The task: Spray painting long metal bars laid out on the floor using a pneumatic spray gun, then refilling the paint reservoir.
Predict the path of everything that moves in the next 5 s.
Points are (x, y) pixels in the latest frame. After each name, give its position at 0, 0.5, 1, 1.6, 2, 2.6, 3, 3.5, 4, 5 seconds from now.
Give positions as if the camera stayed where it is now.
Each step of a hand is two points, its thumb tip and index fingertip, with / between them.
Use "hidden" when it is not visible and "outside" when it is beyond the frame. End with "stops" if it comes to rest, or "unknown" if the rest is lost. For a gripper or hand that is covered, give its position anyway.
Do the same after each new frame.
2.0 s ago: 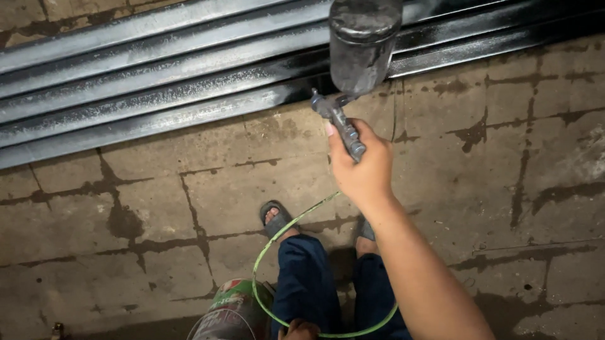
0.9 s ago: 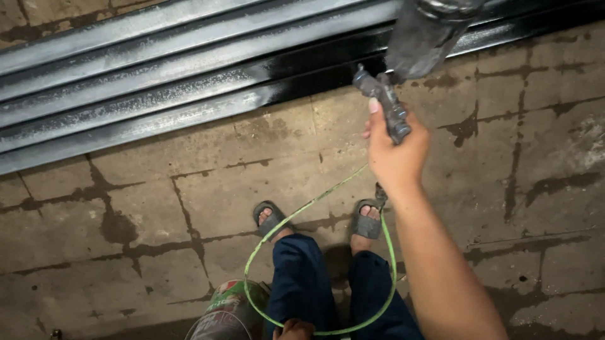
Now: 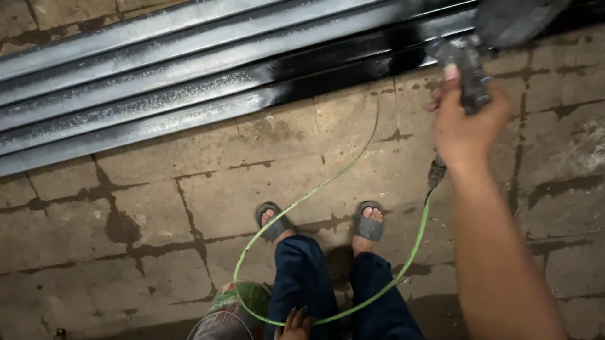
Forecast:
gray spray gun with paint cup: (477, 52) (388, 62) (330, 79) (344, 75) (404, 63) (483, 54) (484, 55) (419, 65) (362, 77) (375, 65)
left hand: (314, 325)/(317, 321) (316, 329)/(317, 324) outside/(317, 328) outside/(314, 329) outside/(315, 324) outside/(315, 320) outside/(317, 321) outside/(318, 324) outside/(318, 327) outside/(320, 329)
right hand: (451, 67)/(443, 89) (366, 89)/(370, 91) (315, 109)/(320, 125) (329, 102)/(334, 117) (380, 84)/(378, 94) (458, 66)/(451, 87) (458, 72)/(451, 86) (398, 84)/(397, 97) (344, 106)/(349, 118) (359, 90)/(361, 100)

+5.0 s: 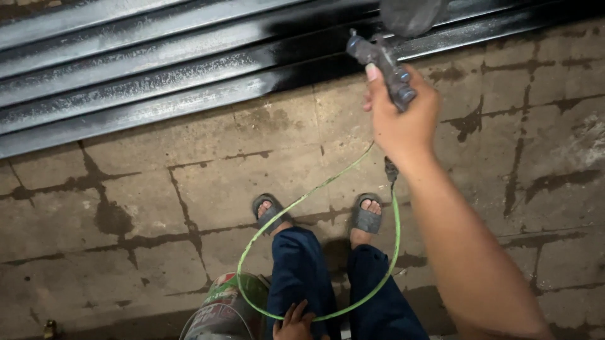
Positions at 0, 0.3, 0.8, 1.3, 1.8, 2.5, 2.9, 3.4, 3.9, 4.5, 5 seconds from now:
gray spray gun with paint cup: (390, 45) (438, 38) (512, 33) (526, 33) (469, 43) (381, 44) (352, 51) (380, 47) (436, 37) (500, 39) (501, 37)
left hand: (328, 335)/(318, 320) (330, 330)/(318, 314) (324, 335)/(317, 306) (327, 332)/(318, 307) (327, 332)/(319, 312) (319, 322)/(320, 318) (328, 338)/(320, 317) (328, 336)/(318, 319) (330, 337)/(320, 313) (328, 336)/(317, 311) (326, 334)/(318, 310)
right hand: (371, 73)/(373, 84) (414, 57)/(415, 73) (491, 36)/(477, 60) (508, 32)/(498, 46) (450, 43)/(445, 64) (365, 71)/(371, 86) (339, 78)/(345, 89) (363, 69)/(366, 86) (422, 50)/(419, 65) (486, 38)/(478, 57) (486, 38)/(478, 56)

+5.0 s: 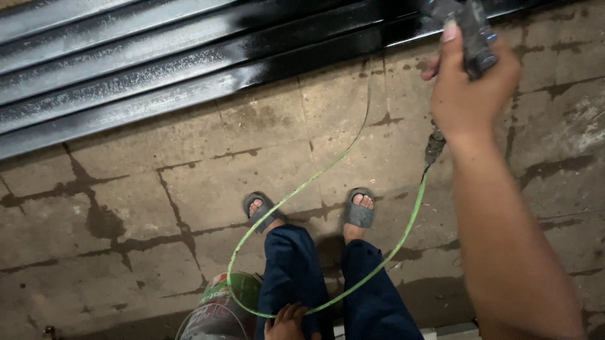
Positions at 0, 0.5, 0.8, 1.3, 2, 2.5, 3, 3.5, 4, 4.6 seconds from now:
gray spray gun with paint cup: (467, 23) (410, 29) (371, 37) (320, 40) (347, 35) (444, 15) (530, 11) (380, 21) (309, 32) outside
green air hose: (229, 276) (229, 277) (231, 277) (227, 278) (226, 279) (226, 274) (224, 270) (217, 267) (180, 276) (202, 268)
left hand: (316, 332)/(309, 308) (319, 331)/(308, 310) (316, 332)/(308, 312) (314, 336)/(307, 315) (316, 332)/(306, 316) (314, 335)/(308, 312) (308, 329)/(300, 307) (281, 311)/(285, 312) (257, 318)/(262, 314) (280, 316)/(279, 311)
right hand: (452, 24)/(447, 44) (396, 40)/(394, 49) (358, 55)/(361, 67) (307, 73)/(319, 91) (331, 67)/(333, 71) (430, 22)/(424, 42) (499, 26)/(489, 46) (359, 74)/(364, 94) (292, 83)/(302, 98) (431, 28)/(424, 62)

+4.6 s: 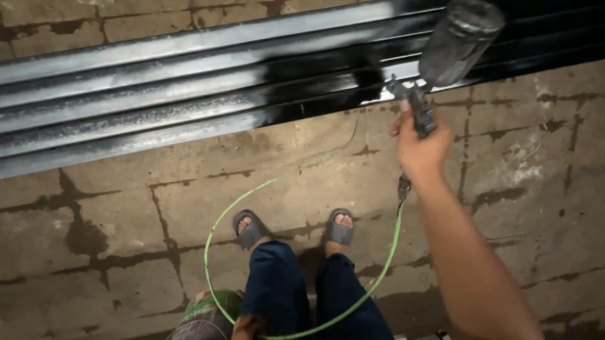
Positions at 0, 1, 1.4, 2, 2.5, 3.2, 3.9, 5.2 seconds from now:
gray spray gun with paint cup: (430, 83) outside hidden hidden hidden hidden hidden hidden
green air hose: (208, 280) outside outside outside outside outside outside outside
right hand: (405, 103)/(401, 124) outside unknown

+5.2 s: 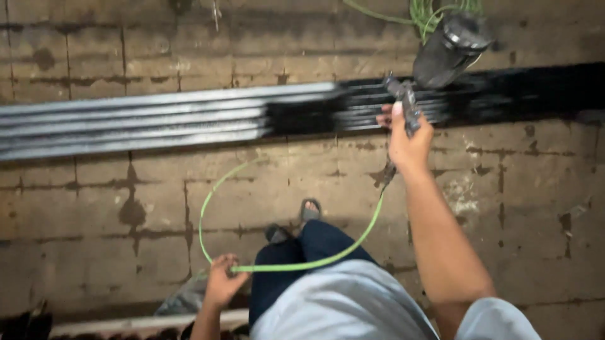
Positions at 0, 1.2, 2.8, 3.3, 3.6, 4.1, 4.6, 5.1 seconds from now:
gray spray gun with paint cup: (422, 83) (345, 116) (321, 113) (351, 113) (364, 115) (339, 113) (317, 114) (297, 116)
green air hose: (205, 253) (210, 221) (220, 193) (223, 193) (222, 196) (211, 215) stops
left hand: (247, 275)/(241, 270) (248, 287)/(246, 285) unknown
right hand: (398, 107)/(388, 109) (333, 126)/(330, 135) (312, 123)/(309, 133) (341, 121)/(337, 130) (354, 120)/(352, 127) (328, 119)/(328, 130) (309, 122)/(310, 133) (290, 125)/(293, 137)

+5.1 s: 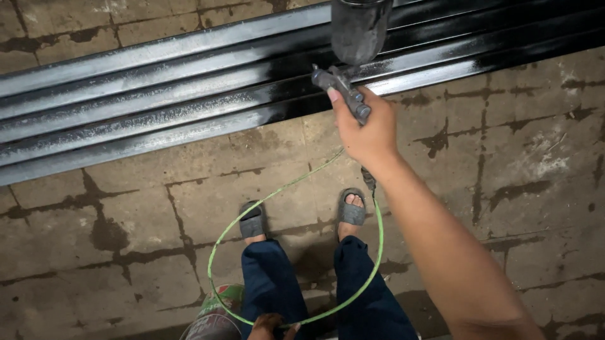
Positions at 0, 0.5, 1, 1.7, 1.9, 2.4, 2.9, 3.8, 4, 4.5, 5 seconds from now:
gray spray gun with paint cup: (348, 70) (349, 67) (402, 57) (478, 49) (488, 46) (425, 53) (369, 66) (380, 60) (416, 54) (472, 70) (418, 175)
green air hose: (210, 278) (210, 275) (213, 270) (212, 269) (212, 270) (221, 271) (218, 276) (218, 279) (219, 274) (228, 277) (307, 219)
left hand: (301, 324)/(283, 320) (300, 323)/(282, 317) (300, 324)/(281, 317) (297, 322)/(285, 312) (296, 322)/(284, 312) (296, 324)/(287, 317) (294, 327)/(285, 322) (296, 327)/(287, 323) (298, 326)/(288, 321) (295, 317)/(290, 304) (312, 246)/(310, 246)
right hand: (334, 93)/(342, 118) (336, 89)/(339, 110) (385, 71)/(383, 95) (452, 62)/(444, 80) (462, 57)/(457, 75) (408, 67)/(404, 94) (354, 87)/(359, 107) (364, 74)/(362, 84) (397, 61)/(393, 79) (448, 98)/(440, 112) (389, 224)/(382, 208)

